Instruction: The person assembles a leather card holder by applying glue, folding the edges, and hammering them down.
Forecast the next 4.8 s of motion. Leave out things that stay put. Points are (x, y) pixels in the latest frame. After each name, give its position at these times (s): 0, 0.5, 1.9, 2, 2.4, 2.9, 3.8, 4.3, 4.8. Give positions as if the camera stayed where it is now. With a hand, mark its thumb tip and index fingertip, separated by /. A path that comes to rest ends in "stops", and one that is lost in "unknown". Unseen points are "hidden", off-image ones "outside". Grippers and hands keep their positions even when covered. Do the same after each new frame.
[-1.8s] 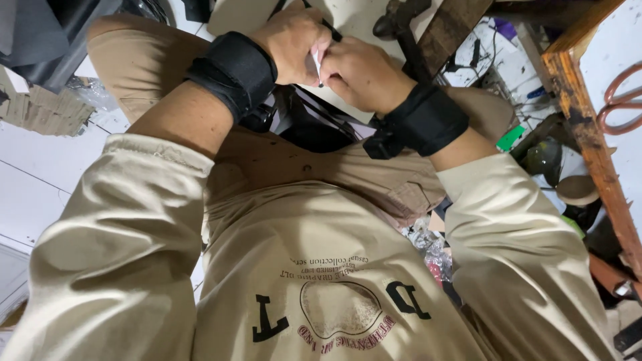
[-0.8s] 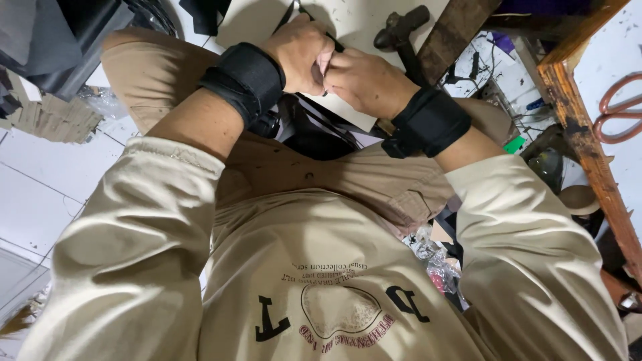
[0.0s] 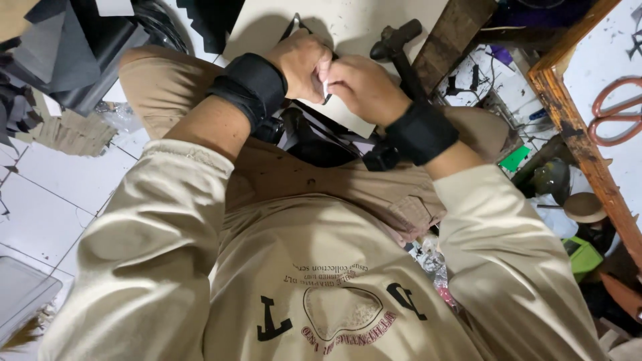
black leather card holder with white backing: (315, 65) (314, 64) (315, 59) (315, 59) (312, 53) (312, 45) (370, 64) (343, 64) (330, 56)
hammer: (402, 63) (399, 60) (353, 100) (353, 103) (395, 44) (403, 54) (408, 55) stops
left hand: (318, 98)/(320, 79) (317, 93)/(314, 79) (314, 78)/(319, 73) (315, 77)/(320, 69) (285, 78)/(309, 65) (302, 78)/(320, 55) (342, 58)/(351, 12) (326, 78)/(342, 70) (318, 95)/(327, 77)
right hand: (330, 88)/(336, 84) (401, 75)/(408, 59) (351, 111)/(345, 84) (349, 113)/(344, 87) (400, 61)/(402, 29) (395, 68)/(405, 33) (381, 69)/(365, 57) (357, 85)/(357, 65) (334, 106)/(338, 98)

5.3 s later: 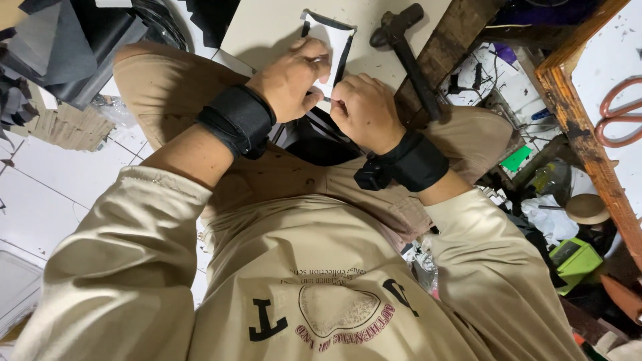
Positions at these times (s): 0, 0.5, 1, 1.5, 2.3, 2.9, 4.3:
black leather card holder with white backing: (325, 54) (323, 52) (324, 51) (326, 53) (325, 55) (335, 63) (342, 64)
left hand: (315, 96)/(324, 79) (316, 91)/(322, 89) (319, 99)/(325, 96) (319, 99)/(322, 88) (315, 99)/(320, 91) (313, 98)/(321, 74) (320, 103)/(320, 72)

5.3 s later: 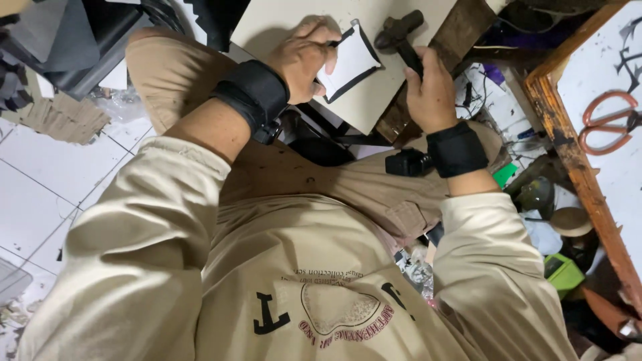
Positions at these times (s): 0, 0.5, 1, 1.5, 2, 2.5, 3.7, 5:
black leather card holder with white backing: (347, 60) (350, 61) (351, 61) (344, 66) (329, 65) stops
hammer: (409, 56) (358, 105) (362, 108) (408, 64) (407, 64) (414, 66) stops
left hand: (317, 90)/(324, 73) (310, 80)/(324, 74) (315, 82)/(329, 72) (339, 90)/(331, 51) (305, 82)/(327, 59) (330, 97)/(341, 75) (334, 93)/(338, 78) (329, 100)/(330, 90)
right hand: (408, 67)/(416, 51) (359, 117)/(350, 89) (363, 120)/(354, 92) (410, 77)/(412, 50) (398, 78)/(405, 55) (338, 102)/(344, 92) (338, 97)/(347, 94) (339, 102)/(345, 98)

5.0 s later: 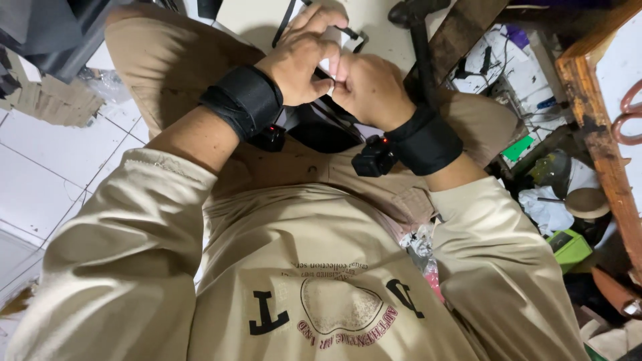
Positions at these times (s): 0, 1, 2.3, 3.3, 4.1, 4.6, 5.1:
hammer: (421, 43) (421, 43) (421, 43) (421, 43) (409, 42) (342, 95) (349, 94)
left hand: (326, 85)/(327, 74) (323, 84)/(323, 72) (324, 80)/(331, 55) (326, 83)/(332, 50) (312, 79)/(319, 61) (304, 64)/(317, 63) (301, 58)/(320, 57)
right hand: (337, 87)/(344, 83) (340, 85)/(342, 84) (336, 83)/(339, 79) (338, 82)/(338, 82) (405, 61)/(419, 35) (340, 107)/(357, 96) (343, 103)/(362, 93)

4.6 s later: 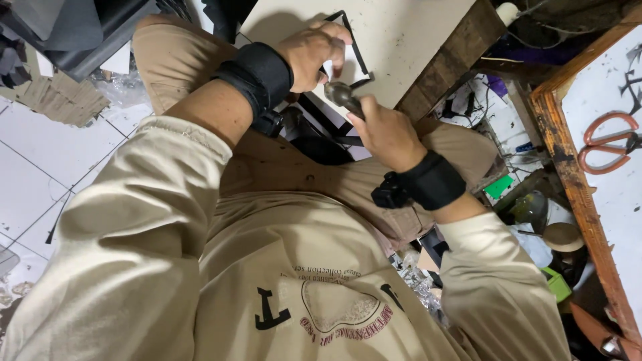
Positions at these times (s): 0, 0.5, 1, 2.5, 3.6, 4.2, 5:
black leather card holder with white backing: (340, 57) (341, 57) (340, 57) (386, 62) (351, 50) (353, 57) (353, 56)
hammer: (354, 106) (361, 105) (351, 92) (430, 65) stops
left hand: (319, 78)/(331, 77) (316, 72)/(334, 72) (306, 63)/(341, 62) (363, 43)/outside (337, 94)/(346, 77) (340, 97)/(343, 85) (343, 102)/(348, 98)
right hand: (350, 118)/(367, 110) (354, 114)/(372, 107) (345, 104)/(360, 93) (412, 61)/(408, 80) (360, 105)/(365, 85) (356, 104)/(363, 105) (357, 103)/(362, 101)

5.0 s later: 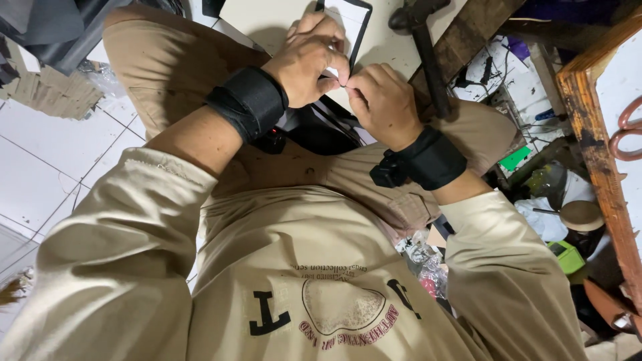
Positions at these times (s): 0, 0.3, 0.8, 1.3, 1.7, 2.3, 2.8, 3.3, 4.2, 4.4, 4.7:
left hand: (336, 89)/(341, 84) (336, 89)/(339, 83) (331, 89)/(338, 70) (330, 85)/(332, 67) (332, 85)/(332, 66) (324, 82)/(331, 55) (327, 85)/(333, 56) (326, 86)/(332, 55) (330, 82)/(335, 51) stops
right hand: (349, 91)/(354, 88) (348, 87)/(353, 86) (343, 97)/(350, 83) (347, 92)/(349, 90) (342, 88)/(346, 84) (342, 92)/(344, 89) (338, 88)/(341, 86) (344, 94)/(345, 89) (344, 90)/(343, 85) (343, 87)/(344, 84) (344, 75)/(348, 67)

